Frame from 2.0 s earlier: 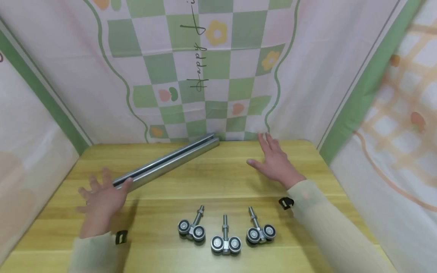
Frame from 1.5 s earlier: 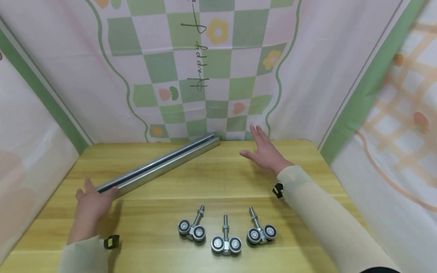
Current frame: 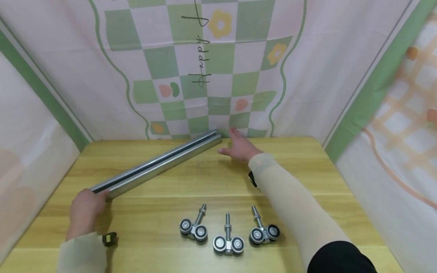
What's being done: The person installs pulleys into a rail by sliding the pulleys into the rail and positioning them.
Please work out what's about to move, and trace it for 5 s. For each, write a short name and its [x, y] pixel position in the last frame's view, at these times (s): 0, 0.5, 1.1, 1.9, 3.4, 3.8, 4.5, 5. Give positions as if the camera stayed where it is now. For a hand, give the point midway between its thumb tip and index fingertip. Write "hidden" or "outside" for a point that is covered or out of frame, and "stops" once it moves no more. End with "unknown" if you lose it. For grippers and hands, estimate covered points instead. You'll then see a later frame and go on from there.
long silver metal rail: [164, 162] [164, 161] [164, 161] [164, 162] [166, 166] [168, 165] [172, 164] [183, 161]
left hand: [109, 195] [110, 196] [111, 195] [111, 195] [114, 196] [115, 198] [123, 190] [137, 184]
right hand: [233, 139] [227, 142] [223, 143] [227, 140] [225, 143] [223, 144] [230, 150] [242, 150]

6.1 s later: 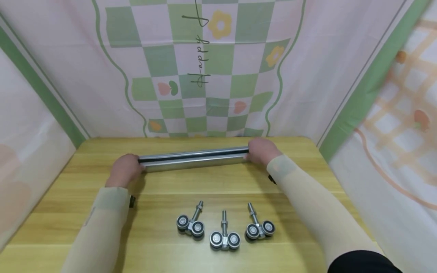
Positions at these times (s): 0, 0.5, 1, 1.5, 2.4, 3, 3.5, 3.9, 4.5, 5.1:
long silver metal rail: [194, 159] [196, 161] [198, 165] [199, 168] [199, 173] stops
left hand: [150, 164] [151, 165] [151, 167] [151, 169] [150, 173] [150, 175] [150, 176] [146, 171] unknown
right hand: [257, 158] [261, 163] [263, 167] [266, 171] [268, 178] [269, 180] [269, 180] [271, 169] [265, 186] [262, 195]

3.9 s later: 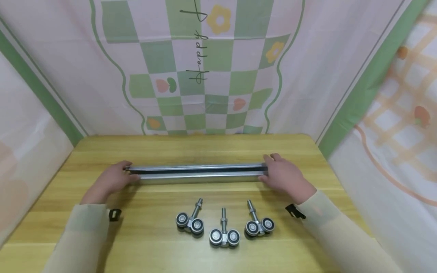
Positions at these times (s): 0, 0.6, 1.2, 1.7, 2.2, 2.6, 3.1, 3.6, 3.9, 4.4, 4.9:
right hand: [271, 167] [265, 184] [262, 193] [259, 198] [258, 202] [258, 202] [259, 204] [259, 205] [258, 206] [257, 210] [260, 207]

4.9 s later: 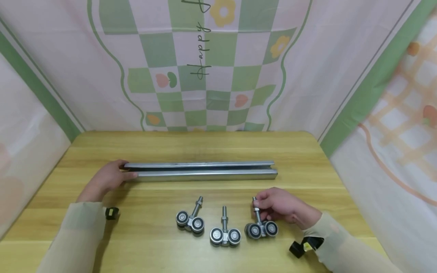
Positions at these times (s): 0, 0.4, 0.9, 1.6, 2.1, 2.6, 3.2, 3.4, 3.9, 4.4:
four-wheel metal pulley with bolt: [260, 224] [260, 218] [261, 214] [258, 208] [256, 208] [255, 209] [255, 208] [255, 208] [255, 207] [261, 201]
right hand: [262, 206] [264, 200] [267, 196] [268, 197] [268, 199] [266, 201] [266, 200] [266, 200] [267, 197] [273, 192]

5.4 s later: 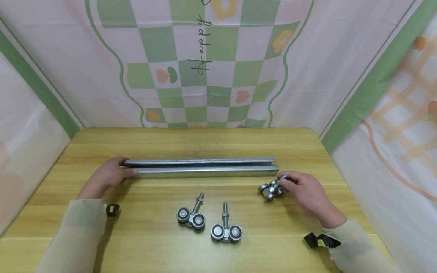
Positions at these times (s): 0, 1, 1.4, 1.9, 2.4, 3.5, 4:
four-wheel metal pulley with bolt: [272, 189] [289, 179] [295, 174] [304, 169] [306, 168] [301, 168] [295, 169]
right hand: [287, 178] [306, 168] [312, 164] [321, 159] [321, 158] [315, 159] [310, 159]

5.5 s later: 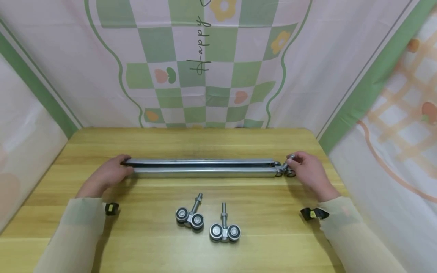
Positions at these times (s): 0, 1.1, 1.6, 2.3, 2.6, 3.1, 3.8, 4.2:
four-wheel metal pulley with bolt: [285, 168] [275, 166] [273, 166] [271, 165] [271, 165] [264, 164] [260, 164] [256, 164]
right hand: [297, 159] [286, 159] [288, 155] [285, 158] [284, 157] [276, 157] [272, 157] [268, 157]

